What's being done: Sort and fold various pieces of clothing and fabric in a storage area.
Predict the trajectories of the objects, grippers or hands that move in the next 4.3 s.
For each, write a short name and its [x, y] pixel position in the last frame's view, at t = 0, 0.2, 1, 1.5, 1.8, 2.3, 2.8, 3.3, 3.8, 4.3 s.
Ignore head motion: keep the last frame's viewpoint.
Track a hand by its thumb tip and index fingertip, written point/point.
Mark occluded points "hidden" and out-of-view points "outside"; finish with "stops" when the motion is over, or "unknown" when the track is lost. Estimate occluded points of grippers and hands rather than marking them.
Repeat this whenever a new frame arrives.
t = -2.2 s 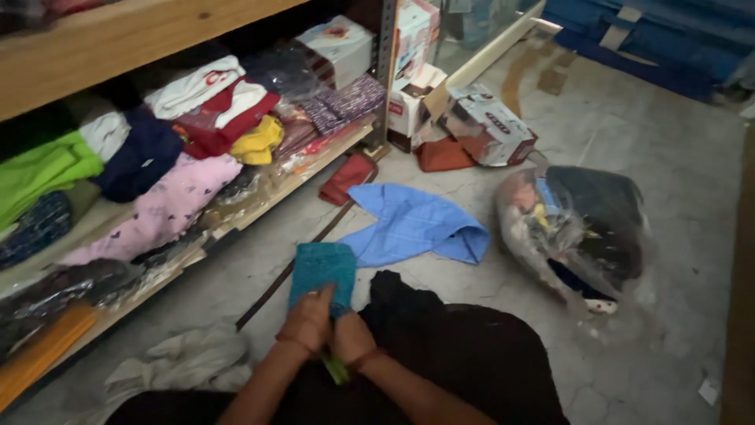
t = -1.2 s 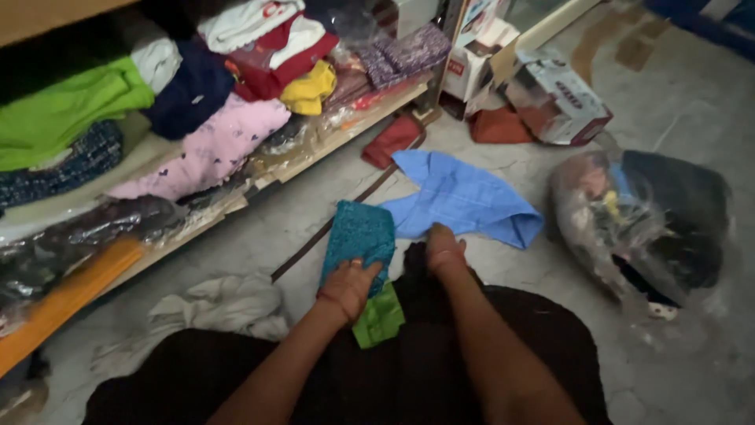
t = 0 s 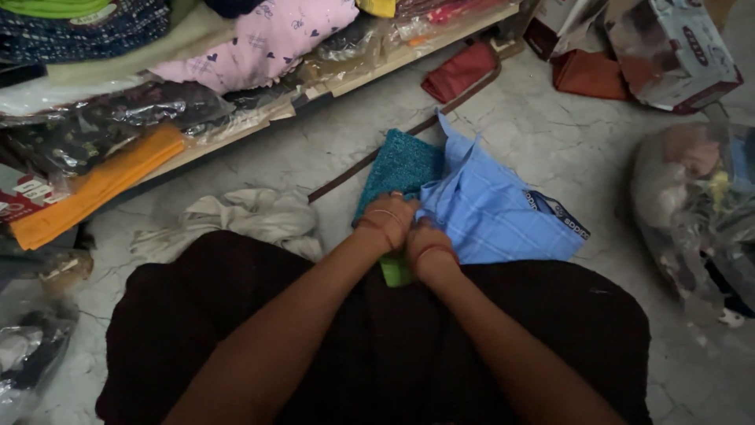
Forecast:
teal sparkly fabric: [401, 168] [401, 165] [371, 128] [338, 196] [329, 230] [355, 272] [390, 221] [381, 198] [323, 211] [385, 242]
light blue checked shirt: [493, 213] [493, 211] [554, 217] [439, 230] [414, 256] [418, 196] [394, 125] [375, 106] [407, 188] [449, 157]
green satin cloth: [395, 272] [395, 272] [420, 223] [386, 225] [376, 266] [395, 279] [375, 279] [372, 277] [396, 266] [413, 259]
left hand: [411, 219]/[415, 206] [408, 216]/[415, 204] [427, 142]/[468, 82] [331, 121]/[346, 65] [324, 168]/[336, 89] [364, 202]/[390, 148] [378, 154]/[379, 122] [343, 143]/[345, 105] [379, 204]/[388, 182] [375, 186]/[385, 158]
right hand: [412, 245]/[414, 235] [411, 245]/[415, 239] [445, 119]/[456, 124] [365, 117]/[352, 85] [360, 176]/[354, 164] [377, 211]/[375, 191] [405, 208]/[418, 185] [438, 194]/[435, 171] [381, 239]/[377, 222] [424, 180]/[430, 188]

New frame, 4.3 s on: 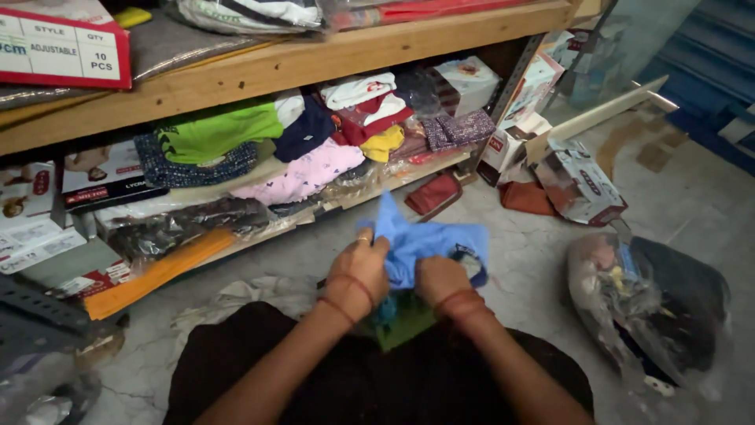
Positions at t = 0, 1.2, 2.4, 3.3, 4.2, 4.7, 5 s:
teal sparkly fabric: [385, 309] [441, 228] [426, 255] [385, 251] [139, 179] [127, 188] [55, 197]
light blue checked shirt: [425, 244] [489, 138] [351, 274] stops
green satin cloth: [406, 323] [548, 105] [495, 265] stops
left hand: [378, 265]/[384, 247] [419, 206]/[436, 191] [373, 240]/[386, 232] [343, 253]/[347, 233] [151, 196]/[83, 190] [123, 196]/[50, 194] [153, 186]/[115, 161]
right hand: [411, 264]/[416, 271] [517, 175]/[506, 153] [449, 258]/[418, 244] [433, 246]/[428, 244] [234, 116]/[234, 94] [172, 133]/[163, 117] [292, 255]/[277, 244]

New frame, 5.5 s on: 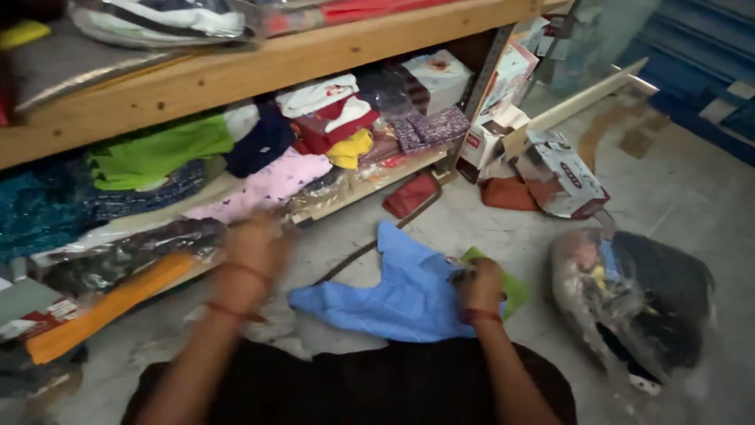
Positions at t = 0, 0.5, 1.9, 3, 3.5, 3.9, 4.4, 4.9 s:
light blue checked shirt: [395, 289] [377, 292] [378, 251] [373, 254] [368, 257] [355, 277] [360, 288] [357, 273]
left hand: [286, 234]/[273, 218] [398, 315]/[375, 266] [333, 245]/[332, 232] [337, 320]/[341, 300] [334, 316]/[338, 303] [338, 351]/[333, 350] [321, 281]/[316, 269] [313, 260]/[316, 242]
right hand: [463, 273]/[463, 262] [387, 296]/[383, 282] [461, 247]/[457, 253] [426, 312]/[426, 293] [390, 306]/[397, 275] [385, 343]/[381, 338] [417, 275]/[420, 269] [404, 273]/[408, 252]

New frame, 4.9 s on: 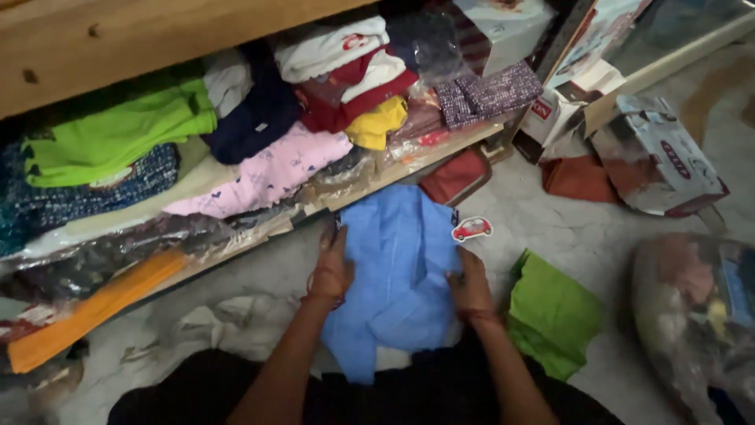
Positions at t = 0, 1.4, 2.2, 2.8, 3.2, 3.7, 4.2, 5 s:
light blue checked shirt: [394, 277] [382, 274] [395, 282] [430, 248] [421, 261] [403, 286] [403, 292] [408, 290]
left hand: [344, 256]/[348, 235] [410, 335]/[425, 303] [346, 265]/[338, 268] [360, 218]/[361, 197] [353, 260]/[349, 260] [344, 316]/[336, 311] [357, 297]/[345, 307] [359, 290]/[358, 276]
right hand: [450, 275]/[456, 251] [438, 289]/[443, 268] [444, 293]/[458, 288] [509, 240]/[518, 221] [500, 291]/[495, 288] [459, 313]/[476, 316] [454, 304]/[456, 308] [468, 288]/[466, 273]

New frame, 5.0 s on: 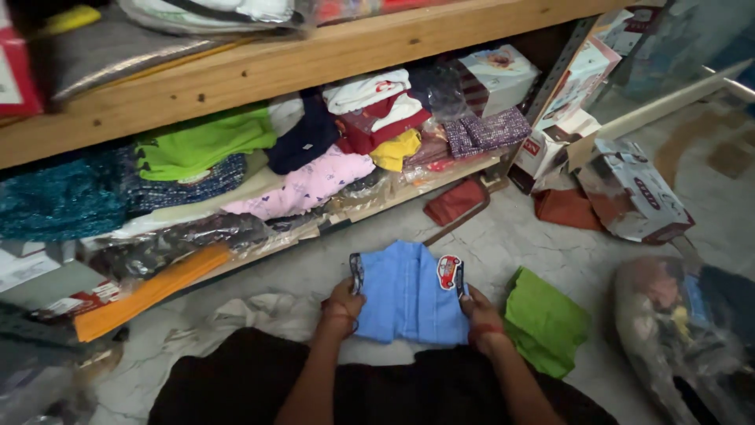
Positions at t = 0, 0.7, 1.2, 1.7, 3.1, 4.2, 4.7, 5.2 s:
light blue checked shirt: [408, 295] [343, 247] [189, 197] [158, 178] [79, 157] stops
green satin cloth: [545, 321] [545, 321] [545, 321] [545, 321] [545, 321] [428, 293] [397, 313] [402, 305]
left hand: [364, 296]/[362, 284] [281, 256]/[277, 238] [91, 233]/[82, 213] [7, 160]/[2, 155] [364, 289]/[364, 271] [391, 277]/[386, 273] [375, 301]/[352, 290] [349, 293]/[340, 264]
right hand: [461, 296]/[459, 284] [409, 245]/[403, 222] [279, 166]/[277, 145] [220, 91]/[208, 88] [388, 277]/[390, 266] [488, 279]/[480, 271] [434, 326]/[427, 305] [463, 300]/[460, 293]

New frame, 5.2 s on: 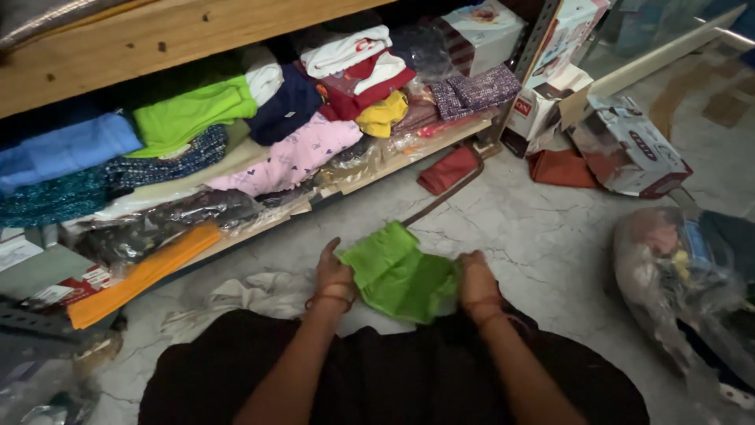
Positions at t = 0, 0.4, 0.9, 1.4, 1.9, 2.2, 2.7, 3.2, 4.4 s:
green satin cloth: [399, 275] [394, 259] [384, 260] [384, 264] [385, 259] [394, 263] [412, 256] [427, 261] [417, 259]
left hand: [347, 268]/[337, 241] [324, 251]/[324, 246] [326, 254]/[325, 243] [348, 254]/[344, 240] [319, 254]/[315, 240] [330, 260]/[330, 251] [349, 253]/[352, 241] [385, 255]/[389, 241] [410, 296]/[412, 292]
right hand: [461, 268]/[458, 261] [477, 269]/[477, 261] [491, 282]/[491, 264] [453, 287]/[439, 270] [432, 292]/[439, 284] [427, 291]/[413, 273] [452, 280]/[453, 270] [458, 281]/[463, 274] [444, 265]/[450, 258]

